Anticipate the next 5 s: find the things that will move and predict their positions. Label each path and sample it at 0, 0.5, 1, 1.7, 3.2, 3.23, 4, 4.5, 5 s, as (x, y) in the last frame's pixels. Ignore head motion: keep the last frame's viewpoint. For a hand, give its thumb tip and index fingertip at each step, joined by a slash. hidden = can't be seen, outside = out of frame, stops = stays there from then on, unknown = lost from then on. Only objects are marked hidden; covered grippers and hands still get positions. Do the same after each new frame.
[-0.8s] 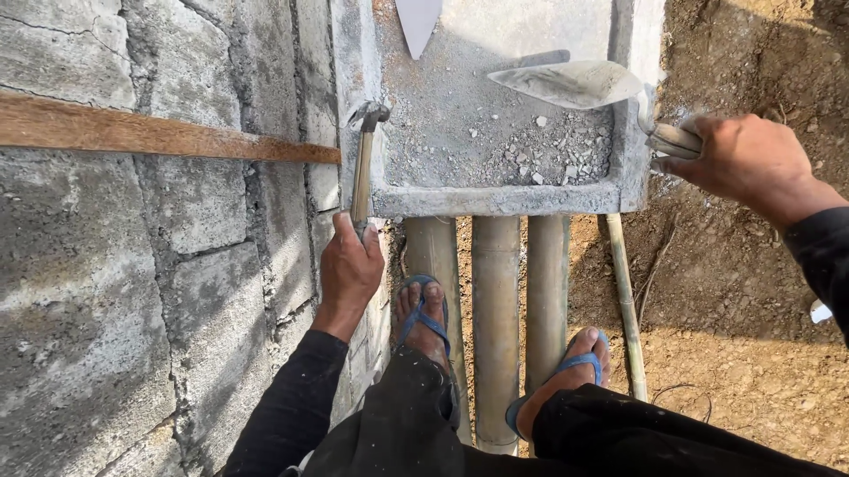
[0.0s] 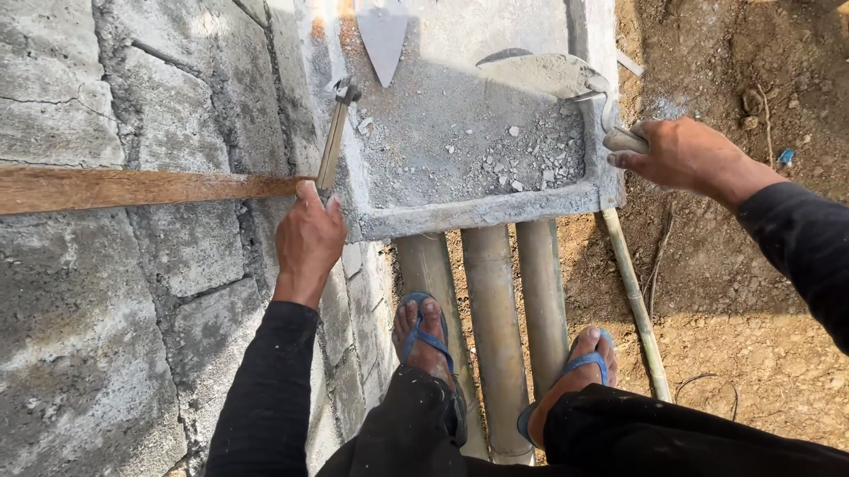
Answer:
claw hammer with wooden handle: (333, 138) (340, 132) (336, 122) (352, 138) (330, 78) (329, 64) (343, 173) (336, 198) (382, 237)
left hand: (335, 200)/(312, 190) (335, 195)/(321, 192) (335, 181)/(315, 173) (338, 194)/(322, 192) (326, 133)/(301, 124) (326, 120)/(303, 114) (333, 227)/(310, 221) (330, 250)/(310, 245) (343, 272)/(330, 256)
right hand: (616, 157)/(640, 157) (617, 155)/(640, 156) (616, 156)/(637, 154) (617, 155)/(639, 162) (607, 158)/(628, 162) (606, 157)/(627, 162) (607, 160)/(622, 157) (611, 163)/(631, 162) (620, 164)/(641, 167)

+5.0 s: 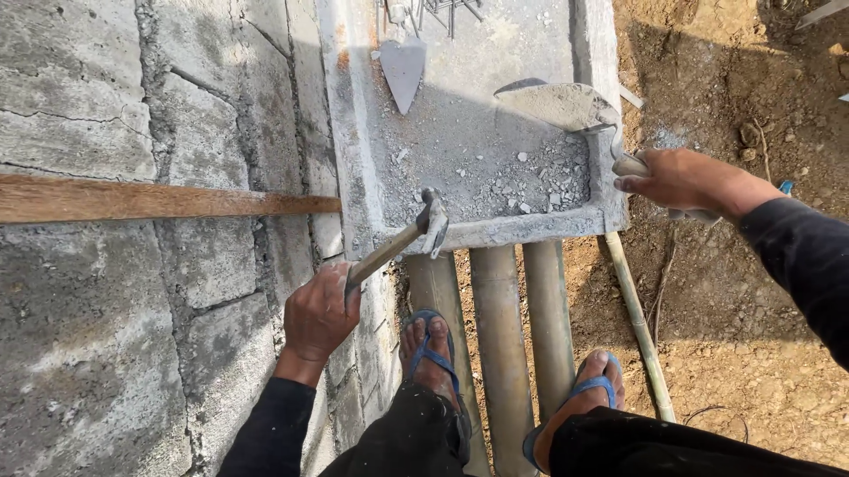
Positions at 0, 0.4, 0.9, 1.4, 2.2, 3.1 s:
claw hammer with wooden handle: (391, 248) (375, 239) (359, 248) (348, 235) (351, 213) (375, 232)
left hand: (354, 280)/(342, 264) (335, 268)/(327, 266) (331, 268)/(322, 268) (332, 275)/(326, 282) (349, 250)/(336, 258) (362, 256)/(342, 254)

